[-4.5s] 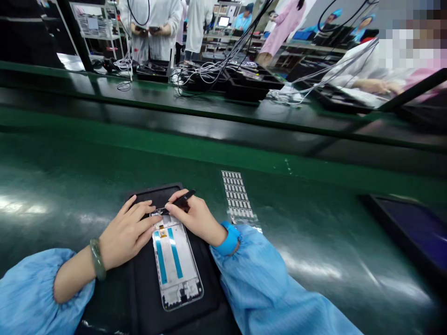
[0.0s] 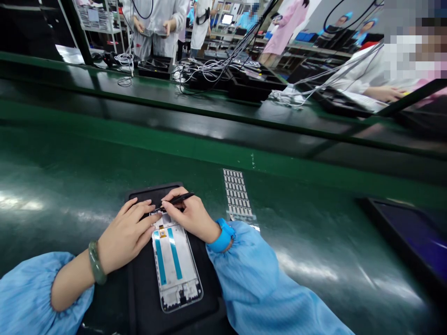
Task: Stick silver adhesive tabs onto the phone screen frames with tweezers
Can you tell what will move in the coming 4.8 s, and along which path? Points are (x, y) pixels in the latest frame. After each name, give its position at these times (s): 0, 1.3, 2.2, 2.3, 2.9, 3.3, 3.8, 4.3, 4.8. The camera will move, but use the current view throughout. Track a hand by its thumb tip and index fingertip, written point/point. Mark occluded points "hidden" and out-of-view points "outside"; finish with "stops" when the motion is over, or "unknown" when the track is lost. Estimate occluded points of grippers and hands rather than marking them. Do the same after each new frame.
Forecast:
black tweezers: (177, 200) (173, 204) (175, 204) (178, 202) (177, 206) (176, 210) (177, 211) stops
right hand: (166, 204)/(165, 201) (163, 207)/(162, 205) (166, 205)/(164, 204) (168, 204)/(167, 203) (166, 208)/(164, 207) (164, 212)/(161, 210) stops

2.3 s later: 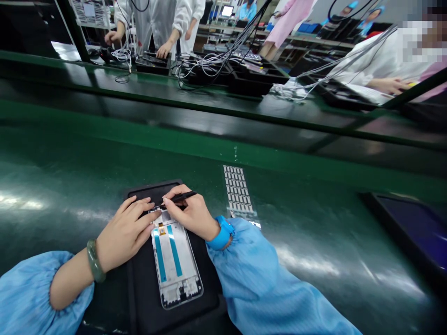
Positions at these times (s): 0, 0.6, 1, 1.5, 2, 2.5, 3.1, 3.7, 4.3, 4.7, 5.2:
black tweezers: (177, 199) (176, 203) (175, 208) (176, 208) (174, 214) (174, 211) (179, 201) stops
right hand: (167, 201)/(166, 201) (165, 205)/(163, 204) (163, 210)/(160, 208) (163, 209)/(161, 207) (163, 213)/(160, 213) (163, 211)/(162, 210) (166, 202)/(165, 198) stops

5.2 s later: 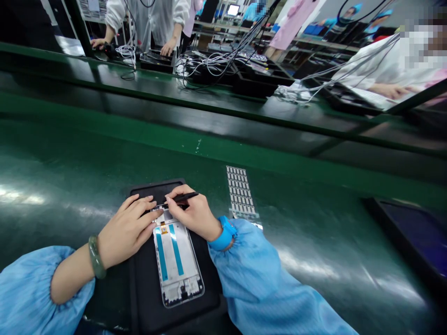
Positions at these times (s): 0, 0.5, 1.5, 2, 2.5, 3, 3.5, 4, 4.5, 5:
black tweezers: (180, 198) (167, 199) (174, 198) (178, 194) (177, 196) (168, 203) (173, 196) (210, 164) (243, 160) (218, 166)
black tray with phone screen frame: (177, 256) (177, 256) (177, 256) (177, 256) (177, 256) (177, 256) (177, 256) (177, 256) (159, 201) (142, 119)
left hand: (152, 223)/(163, 212) (153, 223)/(162, 213) (153, 223)/(164, 212) (154, 224)/(163, 213) (153, 223)/(163, 212) (153, 223)/(161, 215) (153, 223)/(163, 214) (183, 241)/(185, 210) (189, 221)/(210, 208) (147, 150)/(143, 142)
right hand: (170, 200)/(169, 198) (163, 201)/(161, 201) (165, 201)/(164, 199) (168, 197)/(169, 196) (169, 198)/(168, 198) (165, 203)/(161, 202) (164, 200)/(163, 199) (202, 162)/(202, 161) (236, 153)/(234, 155) (208, 166)/(208, 166)

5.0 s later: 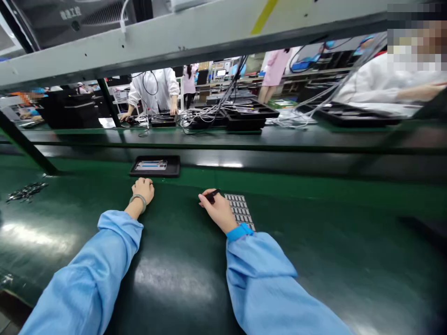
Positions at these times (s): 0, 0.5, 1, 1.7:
left hand: (155, 187)/(152, 181) (142, 177)/(138, 174) (137, 172)/(133, 171) (185, 197)/(188, 193)

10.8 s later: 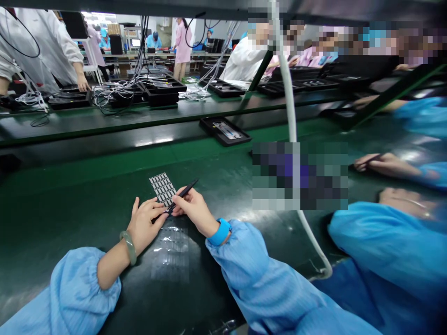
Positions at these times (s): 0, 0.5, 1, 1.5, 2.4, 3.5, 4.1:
sheet of silver adhesive tabs: (164, 191) (168, 189) (168, 187) (169, 187) (169, 187) (175, 192) (175, 192)
black tray with phone screen frame: (226, 130) (226, 130) (226, 130) (226, 130) (226, 130) (211, 133) (177, 134)
left hand: (165, 214)/(168, 212) (163, 217)/(168, 201) (166, 215)/(164, 199) (161, 209)/(162, 212) (160, 209)/(160, 214) (182, 250)/(192, 230) (167, 223)/(169, 201)
right hand: (172, 196)/(177, 194) (171, 198)/(177, 197) (177, 192)/(181, 190) (171, 199)/(175, 194) (175, 196)/(179, 194) (209, 151)/(212, 147) (164, 151)/(166, 148)

